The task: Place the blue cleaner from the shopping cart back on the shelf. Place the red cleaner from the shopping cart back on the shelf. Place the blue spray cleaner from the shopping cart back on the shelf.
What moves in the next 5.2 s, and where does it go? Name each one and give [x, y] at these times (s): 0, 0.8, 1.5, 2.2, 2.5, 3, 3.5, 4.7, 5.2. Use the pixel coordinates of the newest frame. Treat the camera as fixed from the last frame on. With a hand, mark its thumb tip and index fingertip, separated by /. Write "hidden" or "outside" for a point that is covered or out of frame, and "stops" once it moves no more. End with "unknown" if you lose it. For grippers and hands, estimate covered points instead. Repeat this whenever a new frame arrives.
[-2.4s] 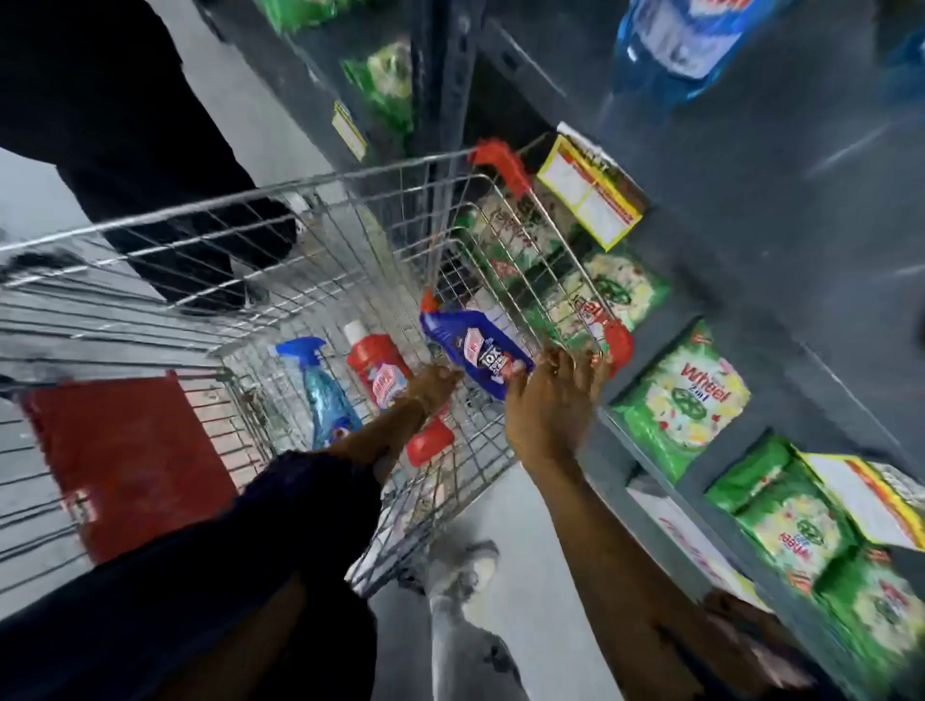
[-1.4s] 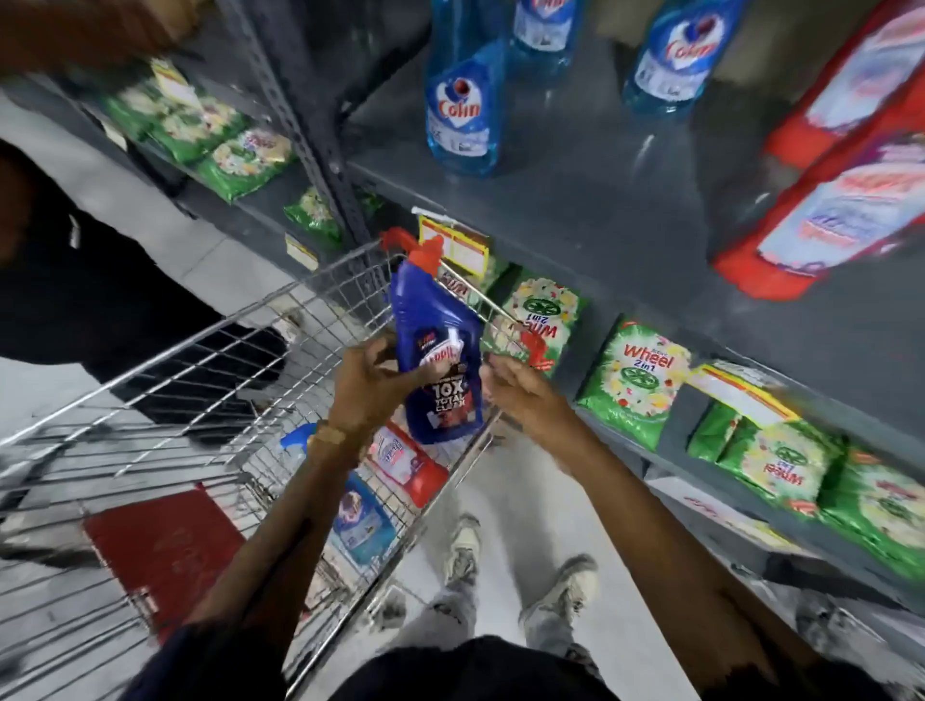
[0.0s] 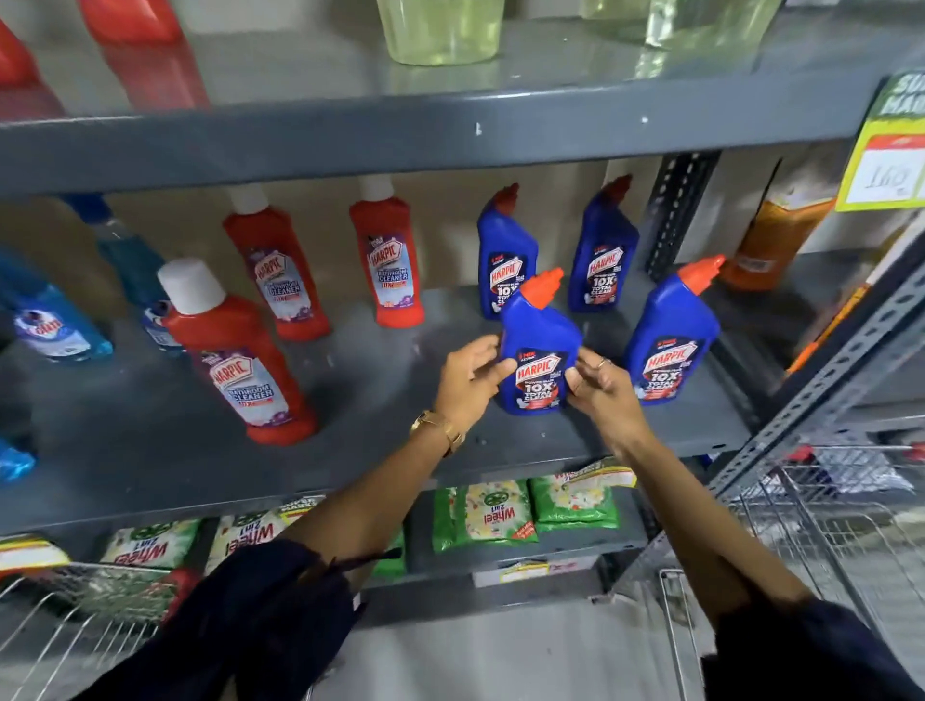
red Harpic bathroom cleaner bottle: outside outside outside outside outside [290, 578] [403, 367] [452, 337] [452, 337]
left hand: [509, 366]/[504, 346] [159, 570]/[175, 550] outside outside outside [231, 603]/[231, 597] [362, 398]/[362, 377] [141, 600]/[145, 575] outside
right hand: [564, 374]/[558, 352] [251, 554]/[245, 554] outside outside outside [320, 585]/[305, 584] [427, 399]/[415, 378] [310, 520]/[309, 502] outside

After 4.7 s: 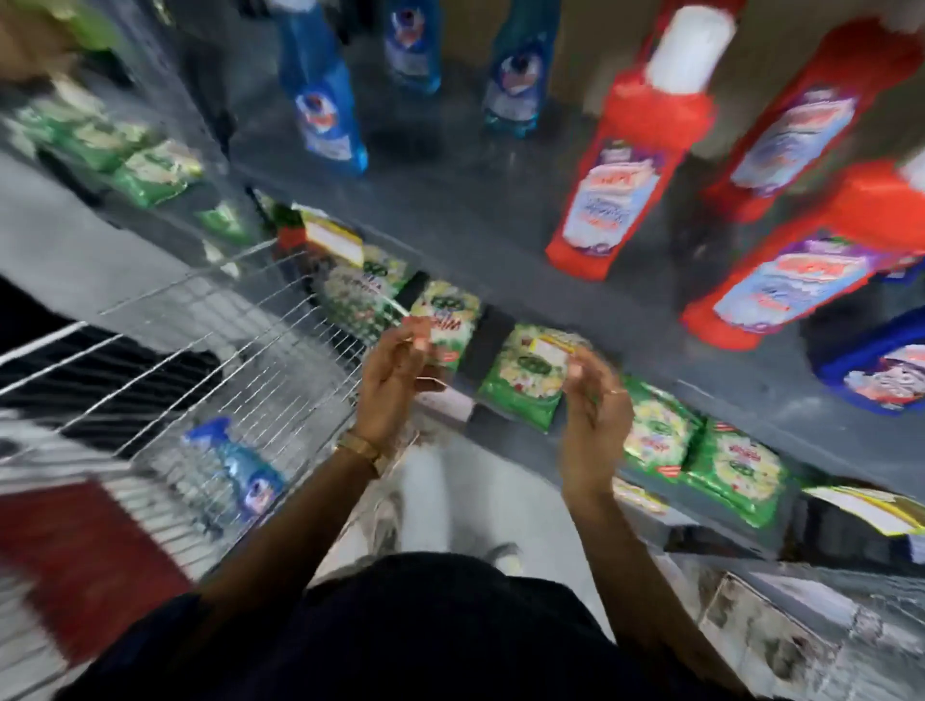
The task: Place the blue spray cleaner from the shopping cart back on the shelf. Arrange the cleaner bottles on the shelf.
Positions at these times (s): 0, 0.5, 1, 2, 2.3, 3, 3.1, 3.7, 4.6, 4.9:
red Harpic bathroom cleaner bottle: [809, 269] [809, 269] [809, 269] [809, 269] [809, 269] [809, 269] [809, 269] [809, 269] [777, 247] [783, 244]
blue Colin spray bottle: [243, 471] [243, 471] [228, 478] [365, 340] [504, 343] [466, 146] [462, 138] [464, 126] stops
left hand: [422, 349]/[428, 332] [220, 508]/[223, 506] [253, 479]/[247, 504] [377, 348]/[382, 332] [462, 355]/[482, 344] [423, 177]/[435, 148] [422, 166]/[432, 134] [455, 210]/[408, 154] [478, 231]/[412, 142] [479, 231]/[413, 146]
right hand: [574, 371]/[574, 353] [299, 415]/[309, 420] [310, 420]/[319, 423] [410, 348]/[383, 345] [538, 362]/[515, 360] [486, 189]/[487, 170] [482, 181]/[489, 161] [503, 241]/[504, 238] [656, 275]/[732, 299] [657, 270]/[733, 301]

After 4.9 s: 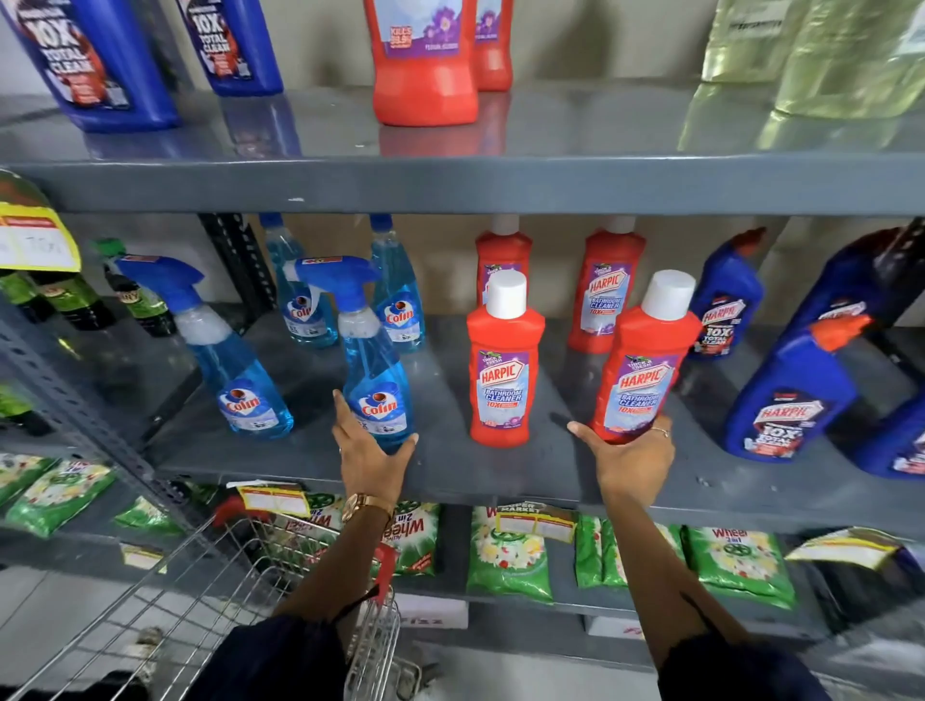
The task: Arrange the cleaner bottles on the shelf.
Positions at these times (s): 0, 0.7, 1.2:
left hand: [415, 438]/[337, 393] [553, 471]/[461, 412] [546, 436]/[457, 398]
right hand: [570, 418]/[638, 418] [717, 436]/[807, 454] [716, 434]/[809, 416]

